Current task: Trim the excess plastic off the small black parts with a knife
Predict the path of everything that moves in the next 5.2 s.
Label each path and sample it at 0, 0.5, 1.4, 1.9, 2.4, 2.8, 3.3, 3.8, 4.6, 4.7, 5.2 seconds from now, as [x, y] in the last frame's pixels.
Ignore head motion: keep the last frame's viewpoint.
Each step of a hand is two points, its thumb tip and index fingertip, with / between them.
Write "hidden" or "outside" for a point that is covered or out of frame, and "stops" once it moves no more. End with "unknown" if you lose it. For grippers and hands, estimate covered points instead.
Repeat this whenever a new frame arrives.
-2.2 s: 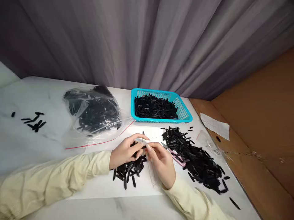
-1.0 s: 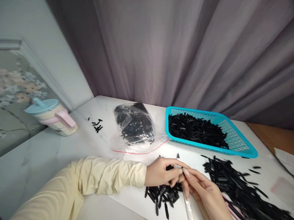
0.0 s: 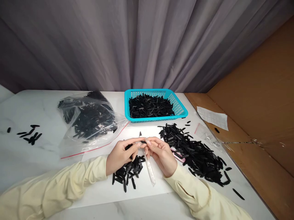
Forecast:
small black plastic part: [143, 142] [143, 142] [151, 127] hidden hidden hidden hidden hidden hidden hidden hidden
small black plastic part: hidden hidden hidden hidden [138, 149] [142, 149] [142, 148] [143, 148] [152, 121] hidden hidden
left hand: [142, 143]/[145, 138] [142, 143]/[145, 139] [138, 140]/[143, 136] [136, 136]/[141, 135] [136, 138]/[142, 137] [142, 144]/[145, 141] [141, 144]/[144, 140] [142, 143]/[145, 139] [142, 143]/[144, 137] [142, 143]/[144, 136] [141, 150]/[143, 135]
right hand: [147, 141]/[145, 142] [147, 142]/[145, 143] [156, 127]/[154, 127] [131, 152]/[131, 155] [144, 151]/[139, 153] [147, 151]/[142, 152] [146, 150]/[142, 149] [147, 150]/[143, 149] [154, 123]/[151, 121] [152, 115]/[149, 111] [136, 144]/[136, 151]

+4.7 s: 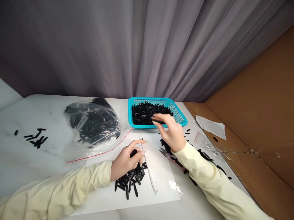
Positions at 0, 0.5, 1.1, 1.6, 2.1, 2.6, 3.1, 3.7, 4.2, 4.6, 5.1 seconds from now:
left hand: [145, 150]/[147, 143] [143, 157]/[145, 142] [146, 153]/[149, 153] [144, 153]/[149, 151] [144, 153]/[150, 155] [144, 151]/[148, 147] [145, 151]/[150, 152] [144, 148]/[144, 155] [145, 150]/[145, 156] [145, 151]/[147, 151] [146, 151]/[145, 139]
right hand: [155, 123]/[152, 120] [139, 151]/[139, 158] [151, 148]/[152, 150] [150, 149]/[151, 149] [148, 156]/[146, 153] [150, 148]/[147, 148] [149, 151]/[144, 146] [153, 141]/[148, 151] [151, 143]/[150, 158] [150, 146]/[151, 156] [158, 118]/[160, 115]

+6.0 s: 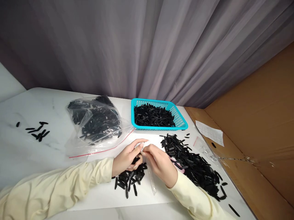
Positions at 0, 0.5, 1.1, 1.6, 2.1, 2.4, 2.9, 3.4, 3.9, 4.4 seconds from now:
small black plastic part: [142, 153] [145, 156] [146, 156] [146, 156] [146, 156] [147, 156] [147, 157] [147, 157] [146, 157] hidden
handful of small black plastic parts: [136, 159] [136, 156] [135, 154] [134, 153] [134, 154] [134, 153] [134, 154] [134, 153] [133, 154] [135, 156]
left hand: [144, 143]/[148, 141] [148, 150]/[150, 145] [148, 150]/[149, 142] [148, 149]/[147, 142] [147, 150]/[148, 143] [148, 150]/[148, 142] [147, 152]/[148, 142] [146, 151]/[148, 143] [146, 152]/[148, 144] [146, 158]/[146, 140]
right hand: [146, 152]/[143, 156] [150, 157]/[148, 160] [148, 158]/[149, 157] [147, 159]/[147, 156] [149, 159]/[145, 158] [148, 159]/[146, 158] [148, 160]/[145, 157] [149, 161]/[146, 157] [149, 160]/[145, 159] [154, 127]/[148, 121]

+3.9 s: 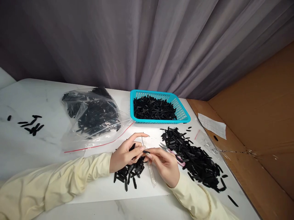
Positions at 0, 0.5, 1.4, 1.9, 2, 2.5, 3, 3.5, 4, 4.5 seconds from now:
small black plastic part: hidden hidden [144, 151] [152, 151] stops
left hand: [146, 146]/[148, 138] [145, 153]/[146, 133] [150, 157]/[152, 138] [150, 151]/[153, 149] [150, 151]/[153, 149] [149, 151]/[152, 150] [147, 152]/[152, 149] [147, 152]/[151, 147] [148, 152]/[152, 149] [148, 152]/[151, 149]
right hand: [149, 155]/[145, 154] [155, 120]/[148, 114] [148, 152]/[149, 157] [156, 151]/[155, 156] [156, 151]/[154, 156] [157, 149]/[154, 157] [156, 149]/[153, 156] [156, 148]/[150, 156] [155, 150]/[151, 152] [154, 152]/[151, 150]

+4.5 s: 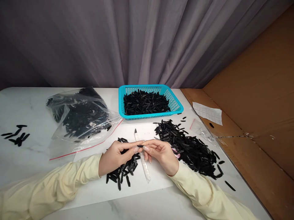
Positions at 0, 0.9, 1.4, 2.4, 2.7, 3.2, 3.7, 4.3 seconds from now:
small black plastic part: hidden hidden [139, 146] [136, 150] [136, 151] [137, 151] [145, 112] hidden
left hand: [138, 148]/[143, 144] [134, 154]/[139, 131] [139, 149]/[141, 135] [134, 143]/[138, 133] [133, 145]/[138, 133] [134, 148]/[140, 138] [130, 133]/[140, 135] [127, 129]/[135, 153]
right hand: [143, 147]/[141, 146] [129, 150]/[126, 155] [143, 143]/[142, 146] [140, 145]/[139, 154] [139, 146]/[134, 161] [139, 148]/[137, 157] [144, 114]/[145, 114] [129, 139]/[122, 142]

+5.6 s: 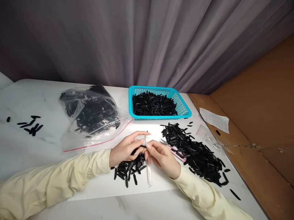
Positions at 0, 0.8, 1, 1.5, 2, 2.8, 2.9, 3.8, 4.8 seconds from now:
small black plastic part: hidden hidden hidden hidden hidden [143, 146] [143, 147] [150, 146] [149, 143]
left hand: [146, 139]/[150, 134] [146, 139]/[147, 131] [146, 140]/[147, 132] [139, 133]/[145, 130] [141, 133]/[147, 132] [146, 141]/[149, 134] [146, 141]/[149, 134] [148, 147]/[153, 139] [145, 146]/[149, 140]
right hand: [147, 144]/[146, 153] [147, 146]/[145, 146] [147, 144]/[146, 148] [153, 120]/[149, 113] [143, 147]/[136, 149] [147, 147]/[147, 152] [147, 148]/[147, 152] [150, 142]/[149, 144] [153, 140]/[152, 151]

